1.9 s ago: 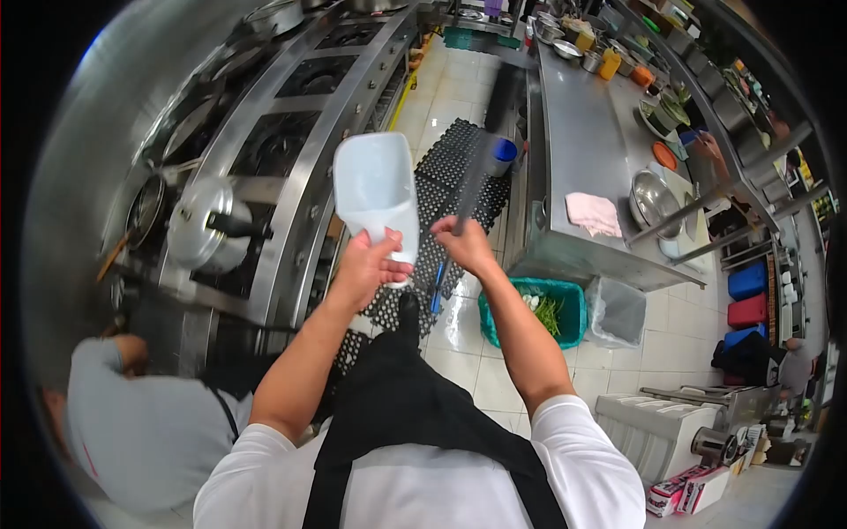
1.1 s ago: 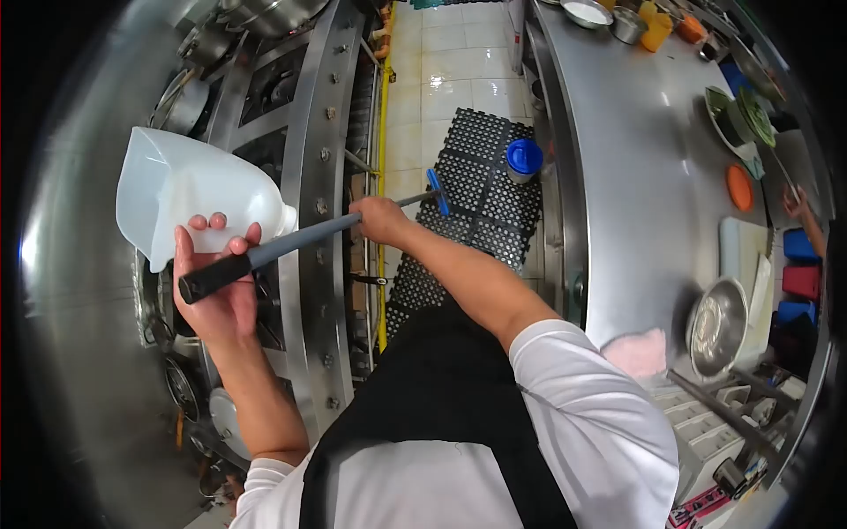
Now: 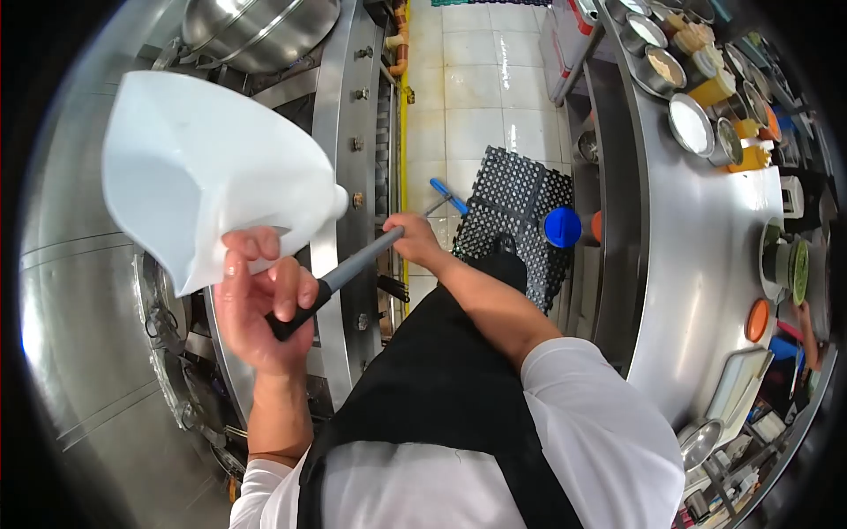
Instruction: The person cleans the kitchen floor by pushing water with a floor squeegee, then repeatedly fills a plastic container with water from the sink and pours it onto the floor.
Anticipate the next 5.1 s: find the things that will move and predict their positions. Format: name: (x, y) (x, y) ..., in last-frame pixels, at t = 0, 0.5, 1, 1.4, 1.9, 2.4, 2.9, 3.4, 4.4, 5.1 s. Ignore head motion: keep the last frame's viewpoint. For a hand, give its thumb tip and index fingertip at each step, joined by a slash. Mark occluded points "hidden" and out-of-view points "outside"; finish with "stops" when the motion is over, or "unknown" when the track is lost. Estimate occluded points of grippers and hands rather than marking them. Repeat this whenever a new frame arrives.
white plastic jug scoop: (214, 175) outside outside outside outside outside outside outside hidden outside
blue floor squeegee with gray handle: (386, 241) (395, 151) (422, 148) (403, 131) (415, 83) (507, 30) (446, 19) (428, 1) outside outside
left hand: (230, 253)/(252, 244) (249, 39)/(276, 37) (308, 0)/(326, 11) outside/(313, 3) outside outside outside outside unknown
right hand: (390, 236)/(386, 232) (389, 193)/(386, 187) (415, 194)/(411, 194) (397, 173)/(393, 175) (402, 138)/(396, 137) (506, 79)/(501, 77) (440, 77)/(435, 77) (429, 57)/(427, 58) (433, 3)/(427, 3) outside

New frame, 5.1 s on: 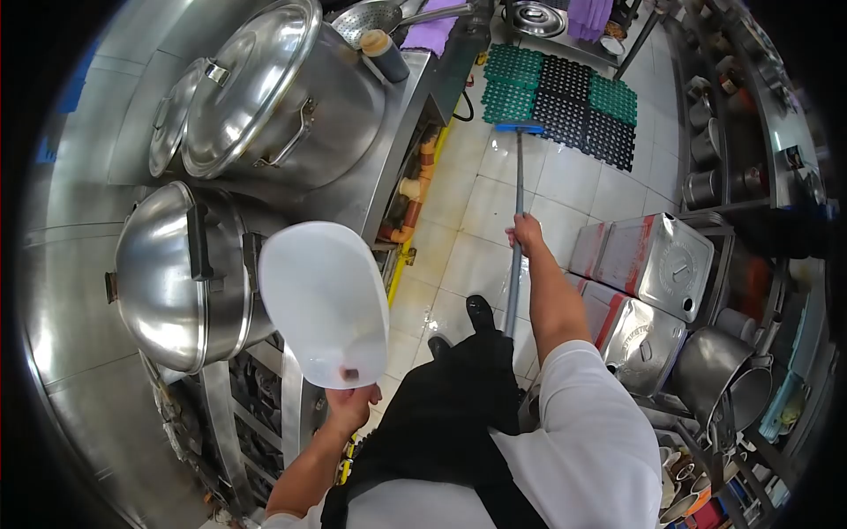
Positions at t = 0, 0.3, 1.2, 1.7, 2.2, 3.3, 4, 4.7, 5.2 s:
white plastic jug scoop: (326, 304) (335, 319) (342, 339) (343, 368) (331, 414) (285, 455) (246, 506) (243, 495) (228, 496)
blue floor squeegee with gray handle: (517, 245) (515, 275) (490, 290) (500, 292) (474, 385) (386, 403) (336, 448) (349, 461) (320, 472)
left hand: (371, 370)/(367, 363) (366, 375)/(364, 372) (356, 389)/(356, 386) (351, 415)/(353, 414) (338, 449)/(340, 444) (327, 485)/(327, 481) (286, 528)/(281, 526) outside/(279, 521) (266, 528)/(258, 518)
right hand: (516, 210)/(513, 214) (512, 271)/(513, 272) (495, 302)/(498, 297) (494, 282)/(496, 285) (467, 375)/(467, 377) (416, 362)/(414, 355) (353, 418)/(359, 410) (370, 425)/(374, 420) (341, 435)/(343, 433)

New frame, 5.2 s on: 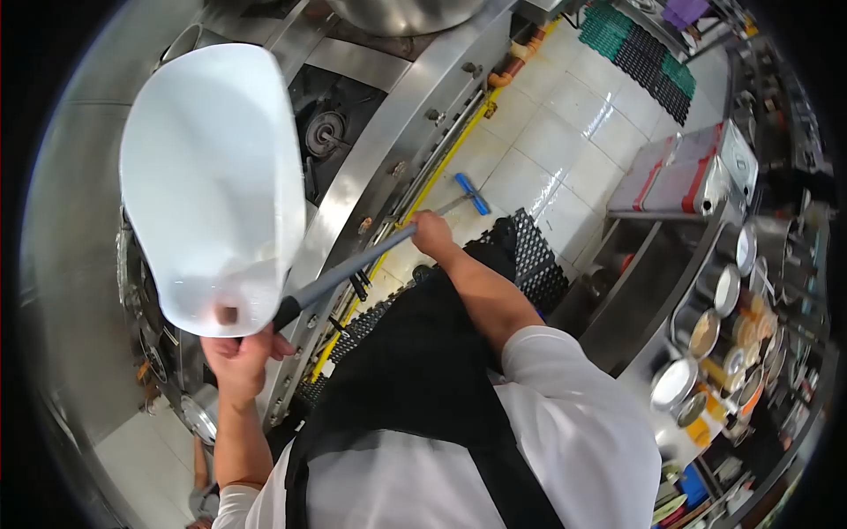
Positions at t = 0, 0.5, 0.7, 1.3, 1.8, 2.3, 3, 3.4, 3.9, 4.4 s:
white plastic jug scoop: (214, 192) (214, 216) (183, 240) (202, 338) (331, 327) (439, 303) (381, 342) (410, 350) (470, 329) (555, 251)
blue floor squeegee with gray handle: (401, 235) (393, 267) (392, 273) (358, 330) (491, 312) (415, 383) (361, 408) (376, 417) (427, 403) (534, 310)
left hand: (261, 317)/(248, 289) (253, 348)/(236, 318) (235, 383)/(217, 349) (232, 412)/(208, 361) (351, 372)/(360, 346) (455, 350)/(443, 330) (382, 374)/(379, 361) (403, 381)/(402, 369) (448, 356)/(453, 340) (526, 280)/(533, 264)
right hand: (412, 224)/(414, 222) (396, 246)/(400, 246) (390, 244)/(397, 245) (366, 286)/(376, 285) (442, 298)/(450, 296) (422, 494)/(429, 483) (366, 492)/(376, 490) (375, 509)/(386, 507) (422, 510)/(431, 506) (590, 418)/(585, 421)

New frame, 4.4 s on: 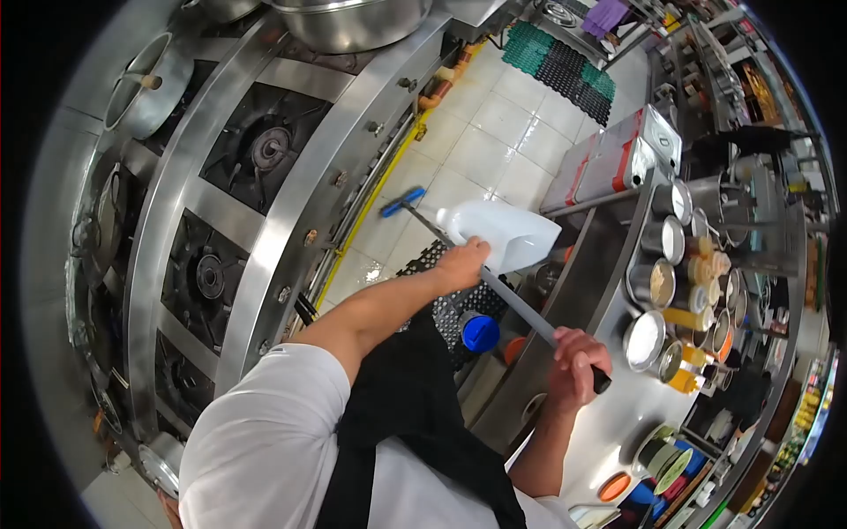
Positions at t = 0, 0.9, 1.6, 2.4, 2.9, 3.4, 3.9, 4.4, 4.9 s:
white plastic jug scoop: (500, 234) (544, 180) (571, 140) (549, 115) (479, 62) (492, 59) (476, 26) (420, 44) (417, 34)
blue floor squeegee with gray handle: (492, 280) (531, 215) (557, 168) (529, 137) (489, 117) (525, 79) (514, 62) (472, 84) (470, 100)
left hand: (476, 267)/(480, 250) (526, 220)/(527, 201) (548, 169)/(553, 152) (532, 142)/(525, 128) (477, 108)/(469, 104) (494, 92)/(487, 81) (512, 69)/(498, 59) (474, 90)/(465, 87) (452, 85)/(463, 90)
right hand: (582, 354)/(577, 362) (565, 249)/(563, 261) (582, 192)/(574, 193) (525, 143)/(529, 141) (463, 133)/(465, 115) (502, 97)/(506, 97) (501, 73)/(502, 72) (457, 106)/(454, 105) (450, 121)/(451, 119)

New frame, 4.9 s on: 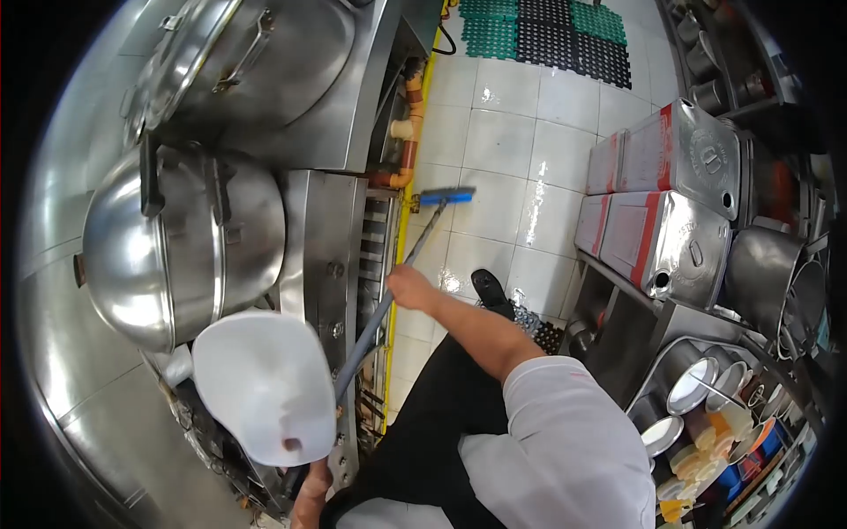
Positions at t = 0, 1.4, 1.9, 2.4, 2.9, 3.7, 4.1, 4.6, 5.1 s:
white plastic jug scoop: (265, 386) (252, 496) (276, 505) outside outside outside outside outside outside
blue floor squeegee with gray handle: (385, 303) (339, 449) (351, 466) (364, 515) (380, 519) outside outside outside outside
left hand: (318, 443)/(329, 438) (304, 526)/(297, 519) outside outside outside outside outside outside outside
right hand: (395, 288)/(395, 283) (364, 402)/(363, 397) (383, 421)/(381, 417) (402, 445)/(402, 440) (390, 505)/(387, 498) outside outside outside outside

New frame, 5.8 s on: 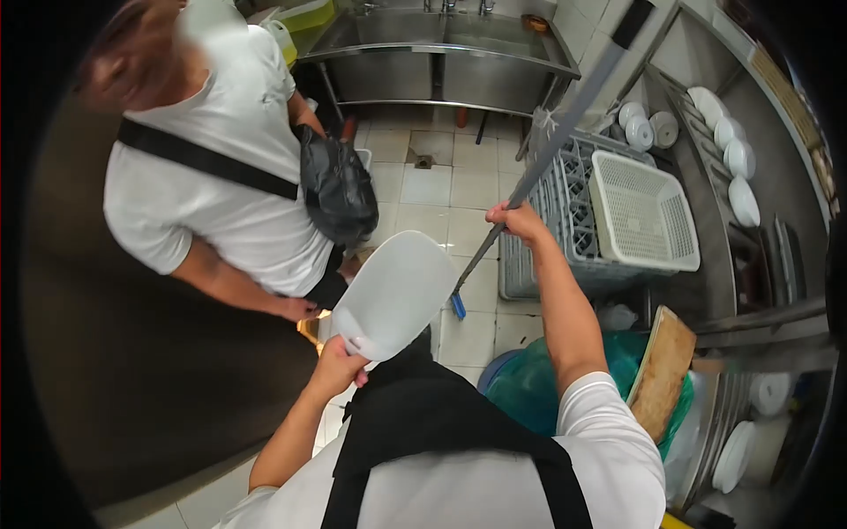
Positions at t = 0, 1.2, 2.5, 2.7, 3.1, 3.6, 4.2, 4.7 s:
white plastic jug scoop: (393, 295) (383, 98) (316, 52) (372, 12) (483, 22) (495, 39) (481, 39) (492, 19)
blue floor squeegee with gray handle: (519, 196) (461, 39) (271, 76) (271, 76) (271, 76) (271, 76) hidden hidden
left hand: (374, 349)/(372, 344) (398, 115)/(395, 120) (343, 51)/(341, 57) (388, 20)/(383, 21) (448, 28)/(449, 27) (458, 59)/(458, 62) stops
right hand: (491, 212)/(492, 214) (449, 54)/(450, 56) (347, 44)/(346, 57) (389, 12)/(378, 17) (495, 19)/(497, 27) (489, 52)/(500, 47) (488, 40)/(486, 45) (495, 22)/(491, 27)

